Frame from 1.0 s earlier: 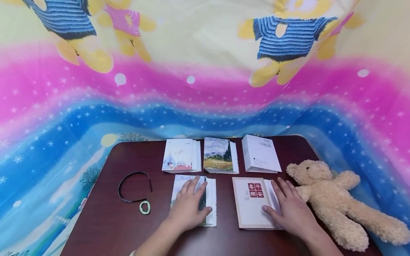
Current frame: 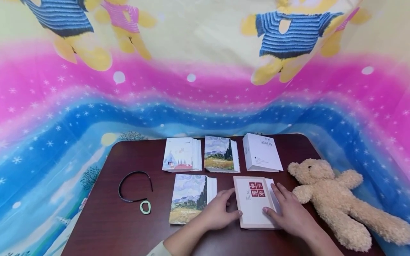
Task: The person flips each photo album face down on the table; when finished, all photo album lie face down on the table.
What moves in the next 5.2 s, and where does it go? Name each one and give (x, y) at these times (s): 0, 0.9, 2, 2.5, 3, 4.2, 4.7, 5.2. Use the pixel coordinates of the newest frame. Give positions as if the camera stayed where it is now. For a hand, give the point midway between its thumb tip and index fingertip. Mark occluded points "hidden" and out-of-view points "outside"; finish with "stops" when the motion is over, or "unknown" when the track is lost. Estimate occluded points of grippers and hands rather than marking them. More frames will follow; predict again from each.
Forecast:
beige photo album with red characters: (259, 203) (259, 202) (262, 199) (262, 197) (259, 196) (254, 191) (255, 190) (260, 190)
left hand: (240, 201) (246, 201) (254, 199) (254, 197) (254, 195) (255, 193) (253, 189) (256, 194)
right hand: (270, 197) (273, 194) (270, 194) (267, 194) (263, 193) (257, 186) (259, 185) (265, 186)

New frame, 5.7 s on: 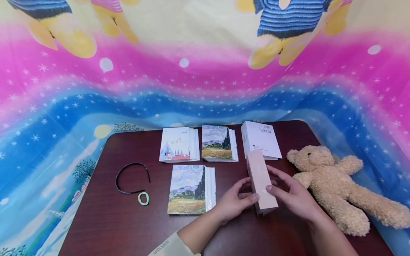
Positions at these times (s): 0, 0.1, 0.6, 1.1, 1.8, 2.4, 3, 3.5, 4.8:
beige photo album with red characters: (262, 182) (263, 182) (268, 183) (272, 185) (270, 185) (266, 187) (261, 189) stops
left hand: (258, 187) (258, 187) (263, 194) (263, 197) (261, 197) (257, 198) (252, 198) (249, 197) (247, 195)
right hand: (269, 177) (270, 177) (280, 179) (288, 179) (291, 181) (285, 184) (281, 188) (279, 191) (267, 184)

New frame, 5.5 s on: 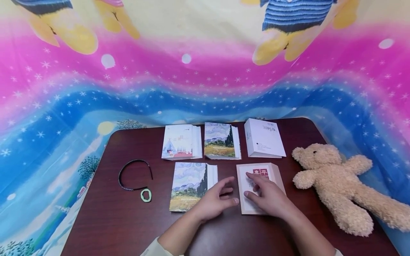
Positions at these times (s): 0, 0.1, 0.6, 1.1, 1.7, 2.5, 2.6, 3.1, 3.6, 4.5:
left hand: (239, 189) (236, 188) (226, 186) (210, 183) (190, 178) (181, 182) (182, 182) (186, 179) (188, 179) (191, 177)
right hand: (249, 184) (245, 184) (233, 186) (221, 187) (214, 185) (212, 189) (212, 188) (211, 188) (209, 185) (204, 184)

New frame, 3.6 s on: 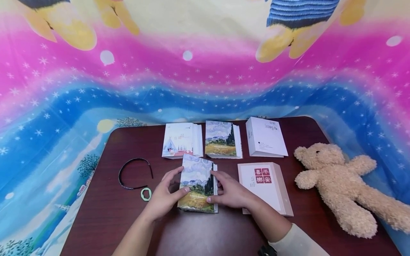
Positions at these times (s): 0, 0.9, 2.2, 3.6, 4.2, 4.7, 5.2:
landscape painting photo album: (198, 184) (199, 182) (202, 178) (220, 179) (222, 181) (218, 184) (211, 186)
left hand: (188, 178) (192, 177) (197, 174) (213, 185) (214, 191) (210, 191) (203, 193)
right hand: (210, 185) (205, 184) (205, 176) (232, 175) (241, 179) (238, 183) (231, 185)

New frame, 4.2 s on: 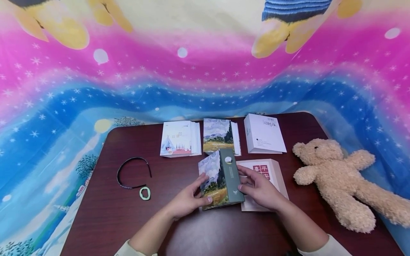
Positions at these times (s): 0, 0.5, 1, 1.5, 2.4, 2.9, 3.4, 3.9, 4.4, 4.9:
landscape painting photo album: (220, 179) (216, 182) (209, 184) (200, 186) (198, 188) stops
left hand: (213, 189) (209, 189) (201, 191) (191, 193) (190, 193) (193, 189) (202, 184) (211, 178) (220, 171) (230, 164)
right hand: (239, 176) (236, 180) (229, 182) (221, 185) (219, 191) (220, 190) (224, 186) (236, 176) (248, 168) (263, 157)

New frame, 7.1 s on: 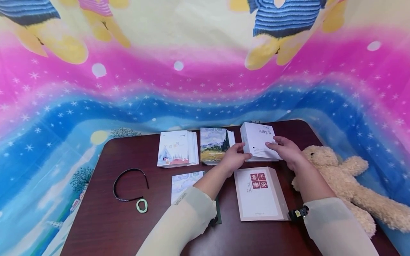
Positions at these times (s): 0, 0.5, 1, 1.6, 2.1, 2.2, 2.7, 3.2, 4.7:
left hand: (250, 149) (252, 150) (254, 151) (256, 149) (258, 147) (258, 147) (257, 146) (256, 144) (262, 147)
right hand: (273, 139) (273, 142) (273, 144) (272, 145) (270, 146) (269, 145) (262, 141) (263, 138) (271, 135)

